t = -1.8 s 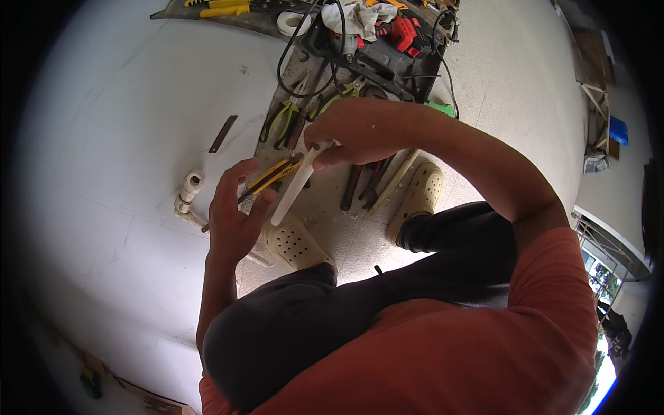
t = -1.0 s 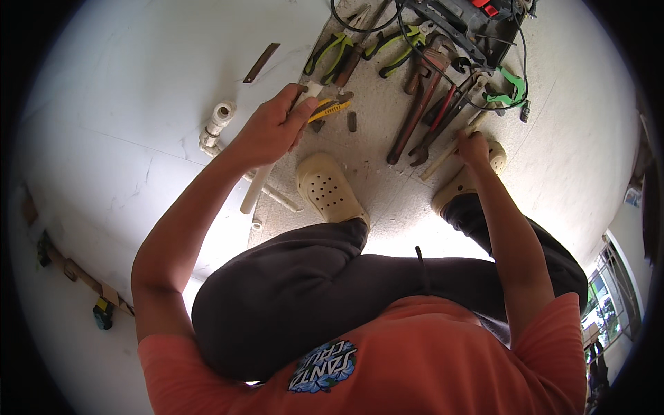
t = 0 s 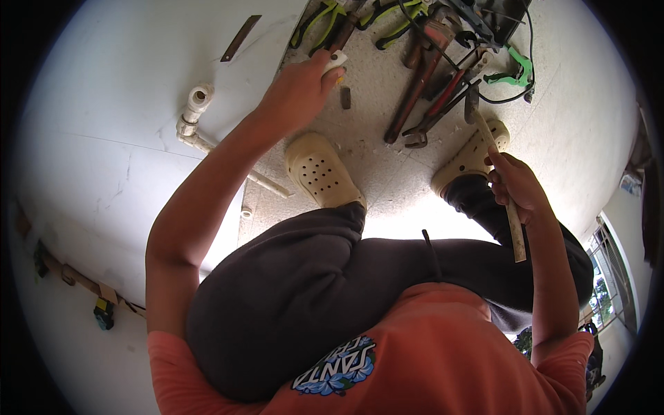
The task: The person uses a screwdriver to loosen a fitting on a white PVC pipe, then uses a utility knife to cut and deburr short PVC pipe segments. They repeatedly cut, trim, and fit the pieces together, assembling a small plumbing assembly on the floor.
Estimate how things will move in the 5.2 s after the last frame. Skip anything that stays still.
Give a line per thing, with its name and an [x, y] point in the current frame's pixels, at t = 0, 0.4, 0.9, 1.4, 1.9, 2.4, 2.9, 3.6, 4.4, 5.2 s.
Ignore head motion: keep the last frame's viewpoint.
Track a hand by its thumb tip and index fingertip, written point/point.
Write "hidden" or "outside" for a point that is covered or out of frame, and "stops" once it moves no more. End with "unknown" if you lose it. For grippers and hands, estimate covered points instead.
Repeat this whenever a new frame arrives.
short white PVC pipe: [324, 71] [291, 73] [287, 95] [261, 142] [283, 112] [270, 144] [243, 187] [267, 175] [286, 123] [273, 99]
wooden-handled hammer: [496, 156] [506, 163] [516, 142] [439, 115] [491, 133] [478, 159] [480, 142] [469, 143] [468, 141] [463, 142]
left hand: [339, 72]/[325, 64] [302, 77]/[287, 67] [296, 101]/[282, 89] [305, 105]/[292, 91] [294, 113]/[275, 109] [296, 121]/[281, 106] [269, 166]/[260, 155] [284, 154]/[273, 139] [295, 115]/[277, 115] [286, 95]/[273, 101]
right hand: [492, 147]/[485, 163] [506, 158]/[497, 175] [511, 153]/[501, 165] [438, 128]/[434, 138] [485, 128]/[486, 154] [481, 170]/[499, 174] [480, 154]/[497, 157] [469, 155]/[485, 156] stops

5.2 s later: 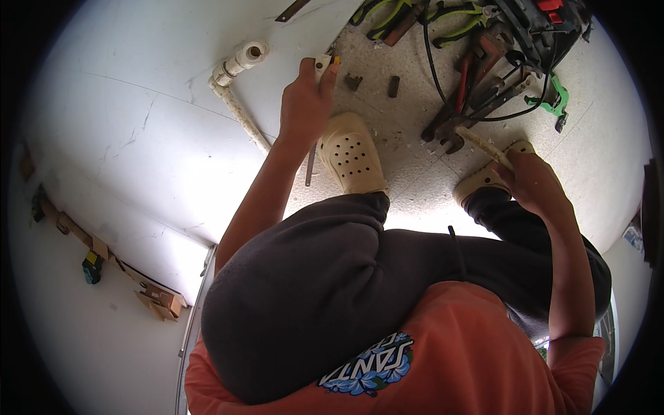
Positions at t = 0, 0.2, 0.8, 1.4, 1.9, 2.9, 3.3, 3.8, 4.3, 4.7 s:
short white PVC pipe: [321, 71] [339, 76] [344, 75] [341, 70] [350, 61] [340, 83] [346, 82] [376, 118] [371, 121] [341, 132]
wooden-handled hammer: [496, 155] [495, 154] [485, 150] [399, 83] [393, 101] [418, 91] [440, 115] stops
yellow utility knife: [336, 62] [336, 62] [336, 62] [336, 62] [336, 62] [336, 62] [336, 62] [336, 62] [311, 88] [311, 89]
left hand: [336, 68]/[319, 73] [351, 78]/[331, 79] [357, 78]/[337, 82] [353, 71]/[336, 81] [356, 83]/[347, 79] [354, 85]/[334, 86] [360, 89]/[342, 88] [330, 107]/[312, 97] [323, 104]/[314, 90] [315, 95]/[307, 91]
right hand: [497, 166]/[513, 172] [497, 167]/[512, 173] [487, 160]/[498, 164] [401, 108]/[414, 108] [402, 123]/[415, 111] [426, 114]/[440, 107] [363, 94]/[377, 90] [345, 52]/[356, 66] [352, 55]/[357, 68] [347, 59]/[348, 72]

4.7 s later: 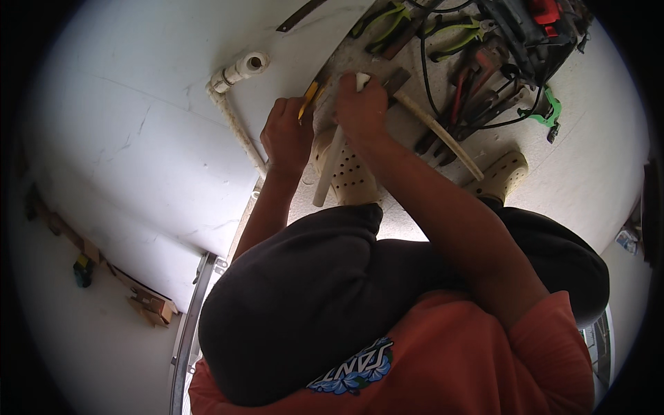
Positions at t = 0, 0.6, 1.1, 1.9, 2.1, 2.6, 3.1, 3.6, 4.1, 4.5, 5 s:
short white PVC pipe: [336, 143] [327, 141] [322, 141] [344, 118] [345, 117] [345, 117] [343, 117] [341, 117] stops
wooden-handled hammer: [434, 127] [434, 127] [434, 127] [428, 121] [435, 121] [420, 130] [395, 119] [394, 111] [391, 119] [403, 118] [389, 113]
left hand: [311, 106]/[303, 102] [313, 105]/[306, 106] [313, 99]/[312, 102] [343, 131]/[336, 148] [343, 131]/[337, 148] [344, 128]/[340, 145] [341, 124]/[338, 146] [338, 123]/[341, 143] stops
right hand: [344, 71]/[345, 83] [341, 70]/[339, 83] [339, 67]/[341, 76] [412, 116]/[429, 105] [420, 117]/[434, 112] [397, 126]/[398, 140] [377, 123]/[377, 136] [376, 113]/[380, 127] [375, 121]/[375, 134] [376, 115]/[378, 130] [373, 114]/[374, 128]

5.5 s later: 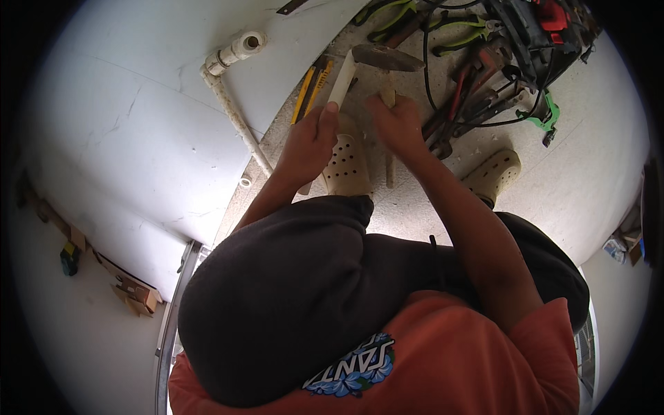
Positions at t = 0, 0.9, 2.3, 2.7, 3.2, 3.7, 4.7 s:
short white PVC pipe: [335, 101] [335, 100] [337, 101] [337, 99] [336, 98] [337, 101] [406, 131]
wooden-handled hammer: [388, 100] [388, 101] [390, 101] [402, 106] [392, 102] [391, 100] [399, 137]
long hacksaw blade: [296, 122] [296, 122] [296, 122] [296, 122] [296, 122] [296, 122] [296, 105]
left hand: [332, 107]/[334, 133] [333, 104]/[334, 128] [336, 103]/[334, 127] [335, 102]/[334, 128] [333, 99]/[335, 127] [334, 102]/[333, 130] [308, 95]/[301, 94]
right hand: [372, 97]/[372, 112] [368, 100]/[366, 114] [373, 100]/[370, 114] [370, 97]/[365, 110] [364, 101]/[366, 114] [371, 94]/[372, 110] [385, 99]/[399, 111]

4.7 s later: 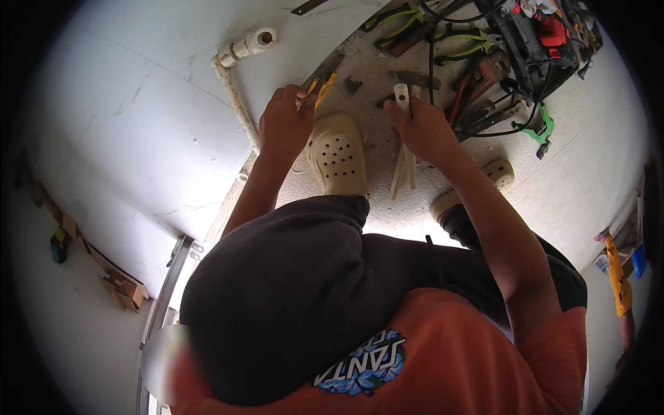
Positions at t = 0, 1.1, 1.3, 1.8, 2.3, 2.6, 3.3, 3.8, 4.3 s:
short white PVC pipe: [406, 135] [423, 60] [419, 58] [414, 98] [435, 128] [446, 144] stops
long hacksaw blade: [304, 101] [293, 61] [292, 65] [273, 67] [288, 94] [282, 101] [272, 102] [271, 100] [270, 110]
small dark metal piece: [382, 103] [382, 103] [382, 103] [382, 103] [379, 98] [379, 75] [394, 53] [386, 49] [390, 63]
left hand: [313, 95]/[306, 93] [295, 76]/[301, 52] [295, 75]/[302, 51] [277, 70]/[285, 59] [310, 79]/[315, 88] [319, 79]/[321, 89] [320, 78]/[322, 86] [322, 75]/[322, 78] [331, 85]/[324, 91]
right hand: [387, 103]/[400, 116] [377, 68]/[395, 19] [371, 64]/[387, 18] [403, 105]/[420, 88] [382, 108]/[380, 96] [386, 80]/[380, 63] [393, 63]/[387, 45] [399, 64]/[389, 44] [394, 73]/[382, 53]

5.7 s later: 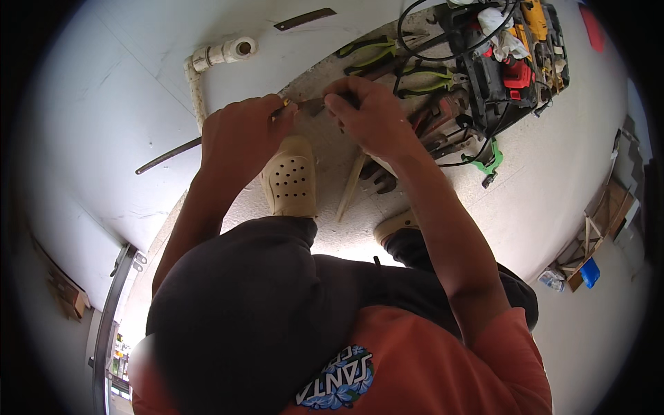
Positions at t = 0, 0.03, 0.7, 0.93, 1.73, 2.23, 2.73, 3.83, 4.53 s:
short white PVC pipe: [384, 164] [384, 164] [384, 164] [384, 164] [384, 164] [387, 164] [390, 151] [341, 163] [368, 169]
long hacksaw blade: [233, 129] [234, 128] [248, 149] [241, 152] [242, 132] [255, 154] [280, 106] [265, 146] [311, 123]
small dark metal piece: [342, 100] [339, 100] hidden hidden [377, 89] hidden hidden hidden hidden
thin metal screwdriver: hidden hidden hidden hidden [344, 136] [338, 124] [326, 100] [355, 90] [344, 121]
left hand: [291, 111]/[275, 117] [290, 112]/[274, 119] [300, 123]/[296, 124] [295, 124]/[294, 122] [266, 98]/[273, 103] [289, 93]/[300, 106] [302, 87]/[308, 95] [303, 89]/[328, 129] [303, 133]/[320, 160]
right hand: [329, 99]/[327, 97] [326, 100]/[326, 97] [309, 116]/[307, 114] [308, 119]/[306, 116] [342, 140]/[353, 144] [371, 155]/[385, 140] [352, 107]/[363, 101] [383, 81]/[372, 95] [369, 122]/[380, 124]

